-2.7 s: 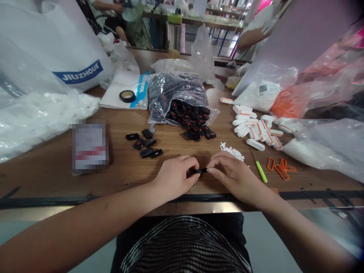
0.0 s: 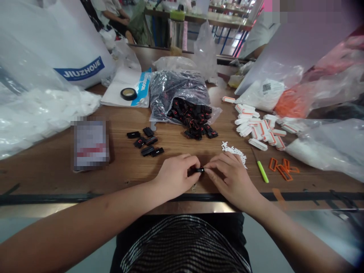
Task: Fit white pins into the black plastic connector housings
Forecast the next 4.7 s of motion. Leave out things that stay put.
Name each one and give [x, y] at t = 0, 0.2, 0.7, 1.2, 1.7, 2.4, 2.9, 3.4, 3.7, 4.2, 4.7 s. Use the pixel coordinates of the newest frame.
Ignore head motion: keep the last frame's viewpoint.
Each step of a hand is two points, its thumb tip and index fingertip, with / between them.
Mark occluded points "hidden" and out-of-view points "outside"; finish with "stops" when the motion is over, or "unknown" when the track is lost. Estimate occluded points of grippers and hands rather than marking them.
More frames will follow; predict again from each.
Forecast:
green-handled pick tool: [262, 171] [262, 171] [262, 171] [262, 169] [261, 168] [240, 162] [240, 163] [241, 163] [240, 164] [245, 170] [241, 168]
right hand: [208, 170]/[206, 171] [207, 170]/[204, 171] [210, 173]/[204, 168] [255, 164]/[243, 159] [265, 169]/[261, 169] [226, 151]/[222, 166] [226, 151]/[223, 168] [226, 151]/[222, 168] [226, 152]/[222, 169] [228, 158]/[222, 173] [225, 157]/[220, 172]

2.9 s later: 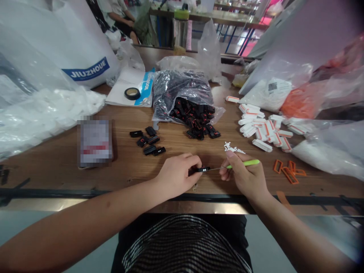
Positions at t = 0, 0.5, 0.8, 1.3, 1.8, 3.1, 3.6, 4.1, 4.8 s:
green-handled pick tool: [242, 164] [243, 164] [242, 165] [248, 172] [243, 169] [302, 172] [330, 181] [320, 180] [305, 178]
black connector housing: [202, 170] [203, 169] [202, 169] [202, 169] [202, 169] [186, 164] hidden hidden hidden
black connector housing: hidden hidden hidden hidden hidden hidden hidden [195, 154] [198, 168]
left hand: [200, 173]/[199, 170] [199, 173]/[199, 171] [200, 172]/[199, 171] [200, 172]/[199, 171] [200, 173]/[199, 171] [183, 167]/[182, 166] [182, 140]/[186, 135] [191, 154]/[192, 154] [207, 173]/[201, 162]
right hand: [228, 152]/[225, 168] [228, 152]/[224, 168] [228, 153]/[223, 170] [230, 159]/[224, 174] [227, 158]/[222, 172] [284, 152]/[266, 162] [308, 161]/[291, 164] unknown

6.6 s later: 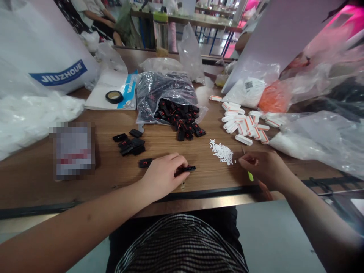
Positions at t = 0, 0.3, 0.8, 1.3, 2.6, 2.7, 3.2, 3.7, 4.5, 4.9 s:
right hand: [240, 162]/[241, 164] [237, 162]/[238, 163] [228, 160]/[230, 161] [193, 166]/[194, 169] [238, 152]/[237, 155] [235, 154]/[236, 156] [238, 153]/[238, 156] [238, 151]/[234, 152] [239, 148]/[238, 151] [238, 150]/[238, 152]

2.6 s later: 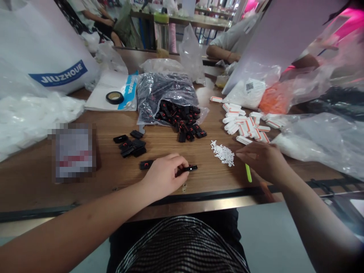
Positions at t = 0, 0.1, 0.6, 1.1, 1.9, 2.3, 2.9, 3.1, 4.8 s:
green-handled pick tool: [249, 172] [249, 172] [249, 172] [249, 172] [249, 172] [249, 172] [249, 172] [249, 172] [287, 170]
right hand: [239, 154]/[238, 156] [237, 155]/[237, 158] [239, 154]/[240, 157] [240, 152]/[236, 154] [241, 150]/[240, 152] [239, 151]/[239, 154] [196, 168]/[197, 171] [195, 169]/[194, 172] [260, 164]/[254, 167]

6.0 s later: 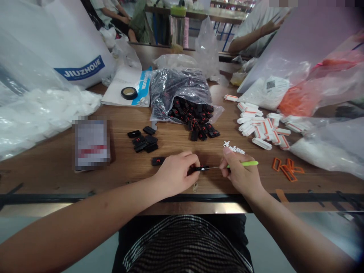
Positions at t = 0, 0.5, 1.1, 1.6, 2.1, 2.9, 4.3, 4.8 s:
green-handled pick tool: [241, 164] [243, 167] [242, 168] [241, 168] [248, 170] [293, 171] [280, 174] [280, 174]
black connector housing: [201, 168] [201, 168] [201, 168] [201, 168] [201, 168] [200, 168] [173, 146] [172, 145]
black connector housing: [213, 133] [213, 133] [213, 133] [213, 133] [213, 133] [213, 133] [221, 144] [203, 169]
left hand: [196, 173]/[197, 171] [196, 173]/[197, 172] [196, 172]/[198, 171] [196, 173]/[197, 171] [196, 172]/[197, 172] [196, 172]/[197, 170] [180, 147]/[175, 142] [199, 172]/[201, 165]
right hand: [224, 149]/[221, 169] [226, 151]/[222, 172] [226, 151]/[222, 172] [224, 152]/[221, 172] [229, 152]/[224, 174] [262, 159]/[260, 160] [218, 147]/[211, 141] [205, 176]/[202, 171]

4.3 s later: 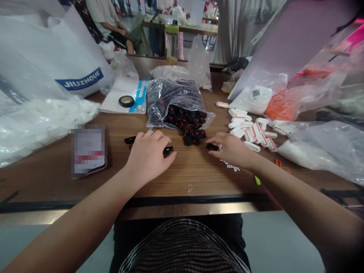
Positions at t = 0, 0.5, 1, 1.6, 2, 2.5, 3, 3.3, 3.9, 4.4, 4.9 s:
black connector housing: [213, 147] [197, 172] [195, 172] [196, 172] [197, 172] [196, 173] [196, 173] [192, 173] [192, 172] [195, 172] [197, 172]
left hand: [175, 151]/[170, 147] [193, 175]/[195, 168] [193, 179]/[196, 171] [196, 175]/[199, 170] [196, 176]/[199, 171] [195, 176]/[197, 171] [195, 177]/[194, 173] stops
right hand: [211, 150]/[204, 145] [199, 178]/[196, 173] [202, 179]/[198, 177] [248, 164]/[245, 165] [247, 164]/[248, 166] [246, 164]/[245, 166] [213, 172]/[213, 174] [202, 172]/[201, 175] [204, 175]/[198, 173] [231, 161]/[228, 161] [247, 159]/[247, 162]

